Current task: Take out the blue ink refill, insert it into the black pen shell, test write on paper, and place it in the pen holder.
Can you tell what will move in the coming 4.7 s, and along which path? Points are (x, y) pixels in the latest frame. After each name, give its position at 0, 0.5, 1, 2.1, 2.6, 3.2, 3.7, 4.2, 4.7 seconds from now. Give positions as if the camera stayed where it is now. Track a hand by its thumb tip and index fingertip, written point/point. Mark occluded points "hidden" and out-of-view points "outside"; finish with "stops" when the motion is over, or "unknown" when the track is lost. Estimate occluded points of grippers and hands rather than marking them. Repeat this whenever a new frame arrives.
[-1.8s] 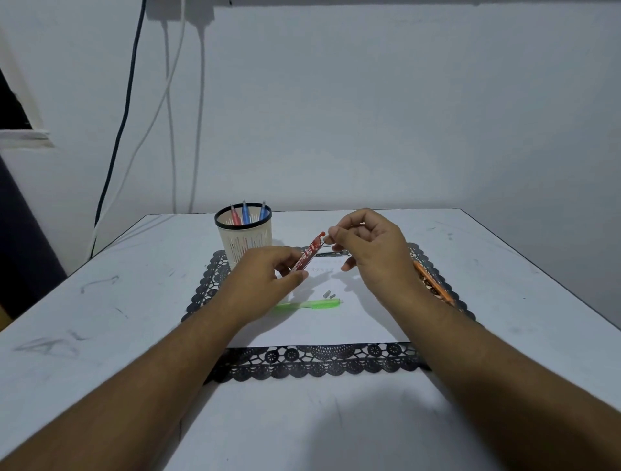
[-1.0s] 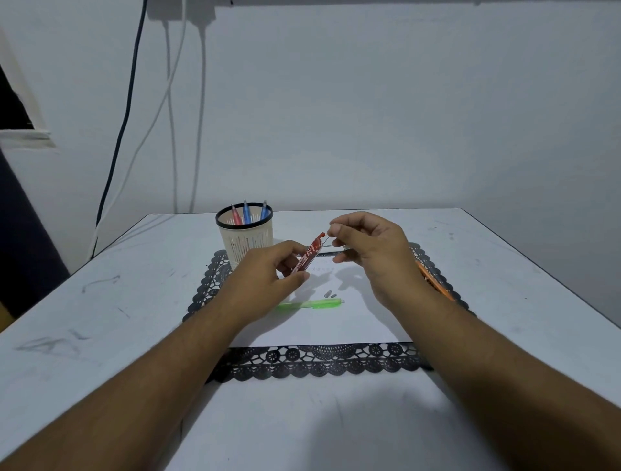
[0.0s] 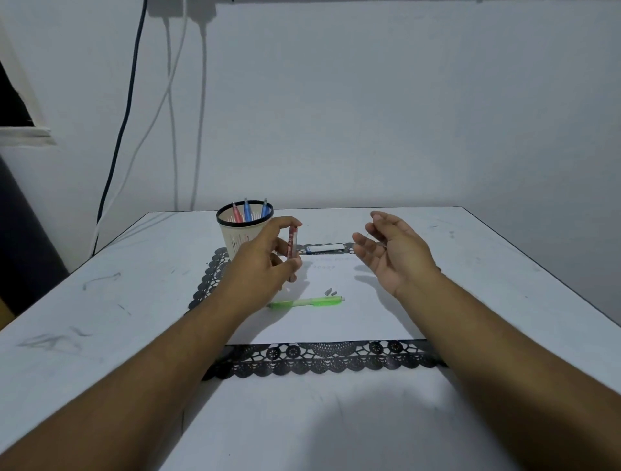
red pencil lead case: (292, 249) (302, 264) (296, 273) (321, 251) stops
green mechanical pencil: (304, 302) (304, 302) (304, 302) (304, 302) (318, 300) (315, 264) stops
thin pencil lead: (354, 241) (366, 242) (363, 242) hidden hidden (348, 235) (342, 236) (340, 235) hidden
left hand: (299, 256)/(301, 223) (290, 269)/(297, 260) (284, 272)/(288, 276) (322, 273)/(318, 277) (314, 294)/(310, 299) (311, 270)/(311, 273) (309, 266)/(309, 270) stops
right hand: (371, 220)/(368, 218) (358, 229)/(357, 222) (355, 230)/(355, 224) (369, 225)/(371, 220) (357, 233)/(361, 229) (354, 221)/(360, 217) (348, 223)/(355, 221) (351, 219)/(356, 220) (348, 223)/(352, 224)

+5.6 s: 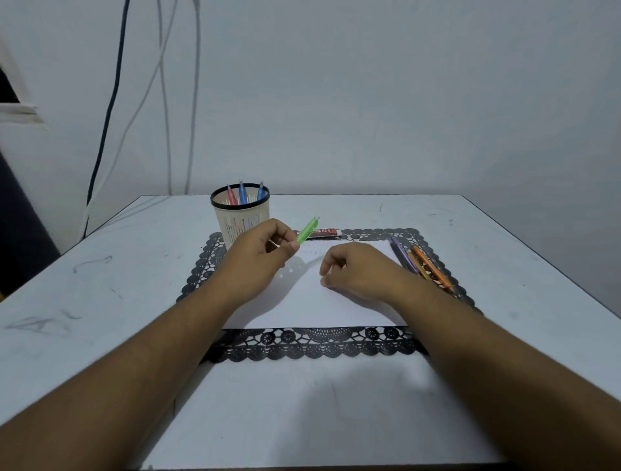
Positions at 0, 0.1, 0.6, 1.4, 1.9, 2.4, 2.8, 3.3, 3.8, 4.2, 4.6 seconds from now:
green mechanical pencil: (301, 238) (301, 237) (302, 243) (305, 245) (306, 246) (300, 246) (300, 249) (304, 248) (305, 248) (309, 243) (334, 226)
small pencil eraser plug: (326, 279) (326, 279) (327, 280) (324, 229) hidden hidden hidden hidden hidden hidden hidden
small metal pencil cap: (331, 280) (331, 280) (331, 280) (331, 280) (331, 280) (330, 263) (329, 250) (328, 233) (325, 235) hidden hidden
left hand: (295, 240)/(296, 244) (295, 241)/(296, 244) (296, 246)/(296, 249) (300, 250)/(299, 253) (300, 250)/(299, 252) (292, 249)/(292, 252) (294, 251)/(293, 254) (297, 250)/(297, 253) (298, 251)/(299, 253) (303, 248)/(302, 249) (305, 260)/(312, 257)
right hand: (323, 279)/(324, 277) (324, 278)/(323, 278) (333, 274)/(339, 276) (327, 227)/(325, 228) (328, 228)/(325, 230) (330, 280)/(329, 274) (333, 272)/(333, 275) (333, 233)/(328, 233) (329, 230)/(324, 232) (321, 232)/(318, 231) (354, 197)/(339, 199)

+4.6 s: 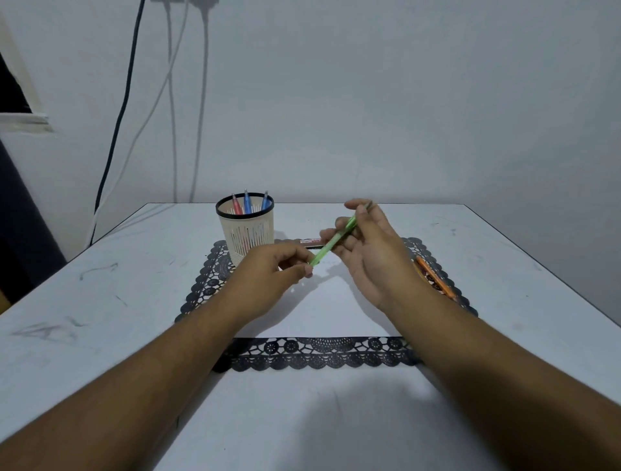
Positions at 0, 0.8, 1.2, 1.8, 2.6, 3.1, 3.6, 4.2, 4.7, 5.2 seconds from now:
green mechanical pencil: (338, 236) (349, 238) (350, 238) (350, 239) (350, 241) (352, 240) (349, 232) (353, 238) (352, 238) (346, 239)
left hand: (309, 270)/(315, 266) (321, 274)/(315, 280) (321, 275)/(316, 279) (320, 274)/(315, 279) (322, 276)/(317, 280) (322, 274)/(316, 278) (312, 263)/(312, 268) (321, 270)/(319, 271) (320, 273)/(316, 275) (314, 279)/(312, 278)
right hand: (358, 208)/(343, 210) (380, 203)/(376, 227) (381, 204)/(380, 227) (383, 205)/(381, 228) (381, 207)/(382, 229) (387, 206)/(384, 230) (382, 197)/(366, 213) (387, 207)/(384, 225) (385, 206)/(382, 226) (376, 203)/(375, 227)

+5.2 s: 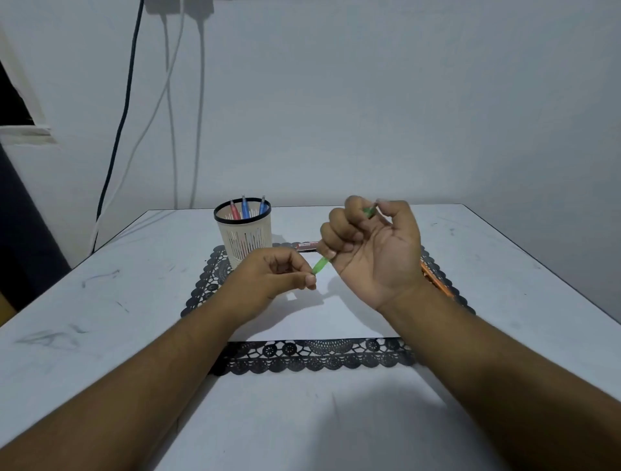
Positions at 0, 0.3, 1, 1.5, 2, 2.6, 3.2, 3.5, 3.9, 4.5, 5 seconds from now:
green mechanical pencil: (341, 242) (342, 243) (343, 244) (352, 240) (349, 238) (393, 216) (365, 236) stops
left hand: (311, 282)/(308, 281) (314, 282)/(310, 283) (314, 281)/(310, 283) (311, 273)/(316, 271) (312, 271)/(315, 270) (268, 265)/(285, 265) (320, 302)/(313, 267) (318, 294)/(305, 266) stops
right hand: (369, 205)/(367, 229) (371, 210)/(373, 232) (373, 211)/(375, 232) (388, 209)/(384, 225) (373, 199)/(374, 221) (365, 219)/(359, 220) (343, 257)/(345, 254) (344, 257)/(348, 256) (343, 257)/(346, 256) (344, 256)/(349, 255) (345, 256)/(353, 255)

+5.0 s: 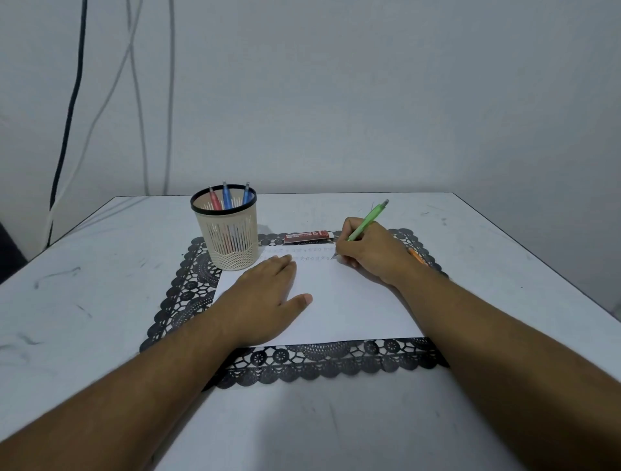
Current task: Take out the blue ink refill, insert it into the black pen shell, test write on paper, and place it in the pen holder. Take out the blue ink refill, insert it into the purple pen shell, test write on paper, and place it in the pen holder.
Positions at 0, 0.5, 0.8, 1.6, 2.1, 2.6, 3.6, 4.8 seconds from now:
green mechanical pencil: (361, 227) (361, 228) (362, 228) (365, 228) (362, 228) (377, 220) (232, 166) (246, 193)
left hand: (308, 292)/(294, 257) (309, 292)/(295, 256) (308, 292)/(294, 256) (309, 291)/(295, 256) (309, 291)/(294, 256) (308, 279)/(303, 244) (242, 243)/(195, 194) (302, 282)/(304, 273)
right hand: (338, 249)/(347, 248) (339, 249)/(345, 247) (340, 248)/(346, 246) (344, 249)/(349, 247) (343, 250)/(349, 248) (356, 226)/(353, 229) (233, 153)/(226, 107) (312, 275)/(330, 282)

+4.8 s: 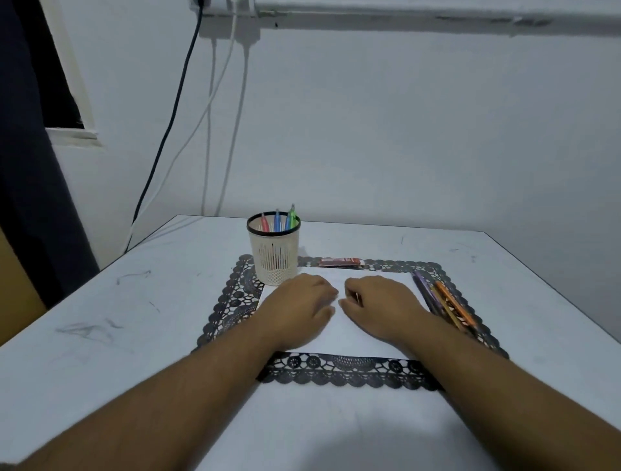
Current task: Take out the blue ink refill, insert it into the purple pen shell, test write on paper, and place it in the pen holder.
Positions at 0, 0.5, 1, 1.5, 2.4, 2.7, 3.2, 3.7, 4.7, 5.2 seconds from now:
black mechanical pencil: (427, 296) (427, 296) (427, 296) (418, 301) (387, 293) (338, 299) (321, 286) (322, 286) (322, 298) (322, 296)
left hand: (335, 301)/(337, 294) (333, 310)/(320, 305) (332, 310)/(323, 301) (333, 309)/(328, 293) (333, 311)/(328, 295) (345, 305)/(346, 288) (314, 287)/(317, 287) (315, 288)/(322, 286) (316, 298)/(323, 301) (316, 297)/(325, 299)
right hand: (343, 297)/(359, 304) (343, 302)/(358, 309) (422, 285)/(435, 279) (410, 300)/(424, 292) (393, 287)/(413, 294) (344, 291)/(353, 299) (368, 287)/(354, 284) (351, 283)/(350, 288) (359, 279)/(351, 280) (354, 294)/(353, 301)

